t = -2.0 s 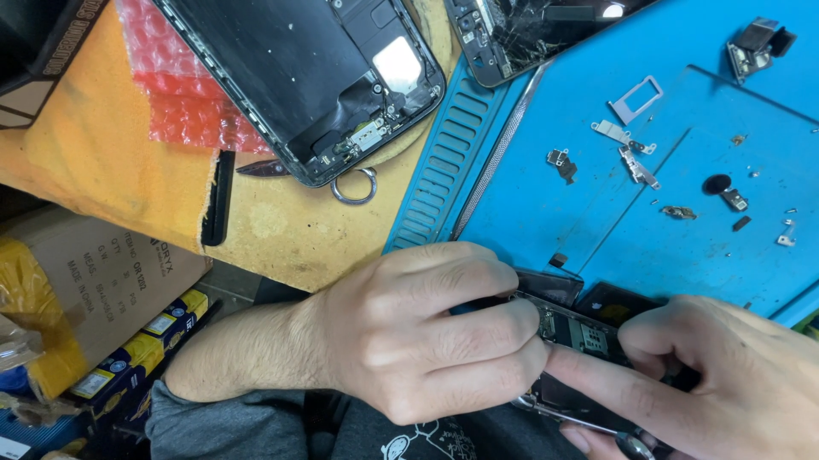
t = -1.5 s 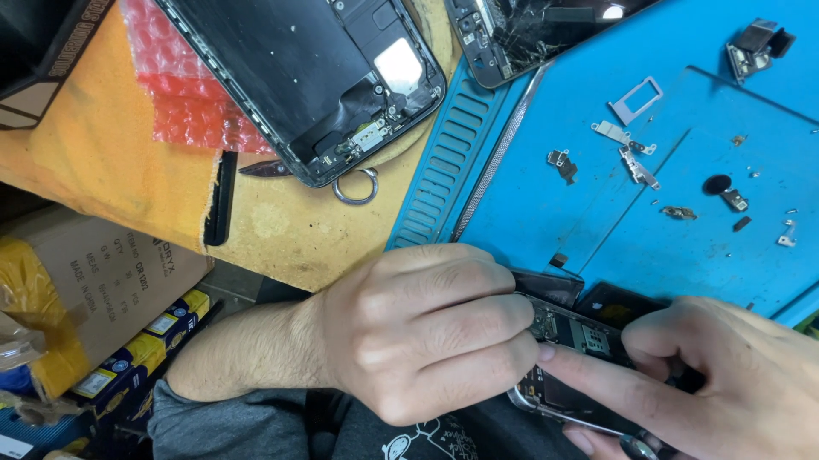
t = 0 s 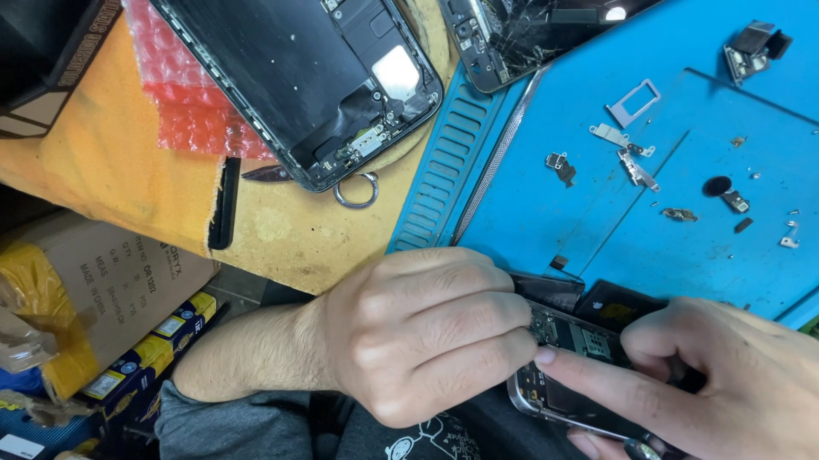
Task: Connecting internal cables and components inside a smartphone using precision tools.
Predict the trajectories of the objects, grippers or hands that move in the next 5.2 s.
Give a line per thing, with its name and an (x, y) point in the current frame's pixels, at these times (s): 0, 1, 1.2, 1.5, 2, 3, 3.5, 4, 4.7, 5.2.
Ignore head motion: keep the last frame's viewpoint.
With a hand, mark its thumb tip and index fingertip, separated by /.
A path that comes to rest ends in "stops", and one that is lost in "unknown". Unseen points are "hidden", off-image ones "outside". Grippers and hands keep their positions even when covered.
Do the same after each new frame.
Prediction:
opened silver smartphone with exposed logic board: (604, 378) (604, 377) (603, 379) (602, 378) (612, 380) (603, 359) stops
black-handled precision tweezers: (657, 427) (653, 426) (651, 426) (648, 425) (775, 344) (601, 390) (602, 394) (580, 398) (569, 399) (572, 399)
left hand: (517, 347)/(529, 340) (537, 346)/(526, 346) (540, 355)/(529, 344) (536, 351)/(519, 349) (515, 344)/(526, 333) (511, 334)/(525, 323) (510, 330)/(521, 322) (513, 322)/(519, 321) (516, 324)/(519, 323) (512, 318)/(519, 322)
right hand: (566, 396)/(624, 411) (548, 371)/(687, 388) (552, 394)/(681, 390) (572, 417)/(580, 356) outside/(702, 376) (642, 452)/(614, 367) outside/(612, 373) outside/(606, 389) outside/(583, 399) (616, 432)/(584, 381)

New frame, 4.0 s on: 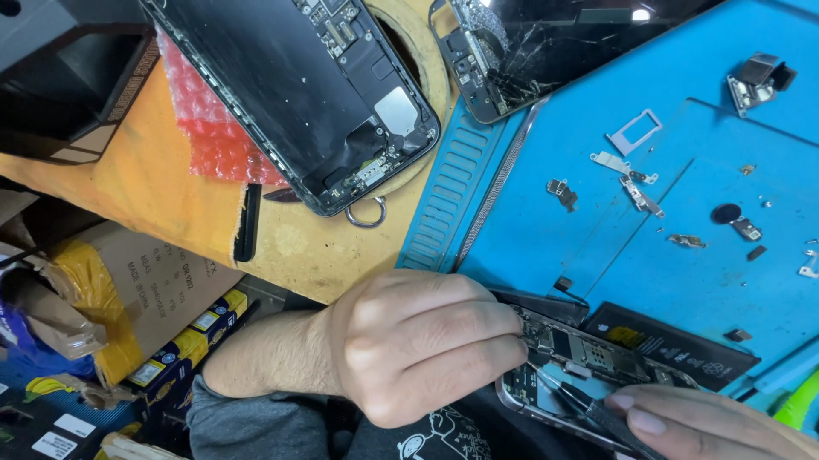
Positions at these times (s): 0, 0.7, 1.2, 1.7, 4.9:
opened silver smartphone with exposed logic board: (596, 385) (598, 383) (599, 389) (599, 391) (626, 399)
black-handled precision tweezers: (599, 415) (588, 415) (592, 414) (593, 413) (709, 400)
left hand: (512, 347)/(523, 344) (516, 350)/(523, 345) (513, 343)/(523, 344) (512, 351)/(524, 347) (532, 353)/(528, 352)
right hand: outside/(626, 408) outside/(602, 417) (639, 452)/(606, 396) (645, 438)/(608, 395) outside/(743, 394)

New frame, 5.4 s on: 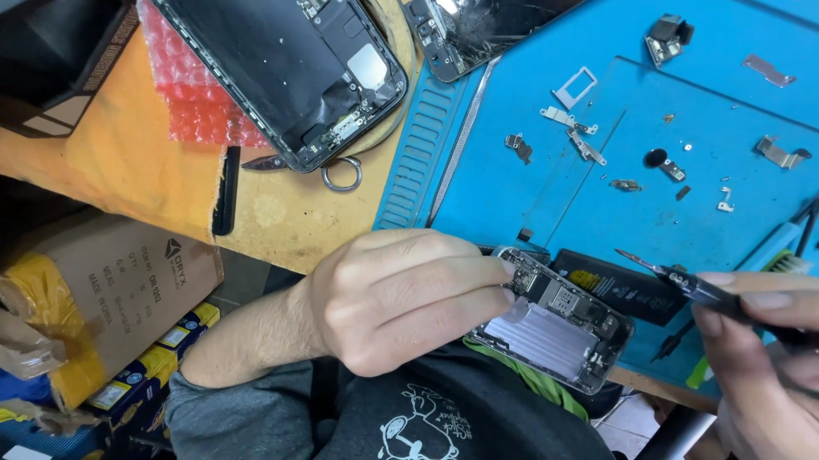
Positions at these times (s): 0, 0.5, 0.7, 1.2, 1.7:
black-handled precision tweezers: (704, 293) (718, 269) (708, 263) (646, 313) (656, 307)
left hand: (476, 309)/(506, 295) (494, 326)/(527, 271) (500, 324)/(527, 268) (514, 347)/(520, 268) (543, 363)/(524, 279)
right hand: (713, 300)/(757, 299) (736, 288)/(780, 274) (716, 281)/(765, 248) (539, 404)/(651, 302) (544, 370)/(654, 294)

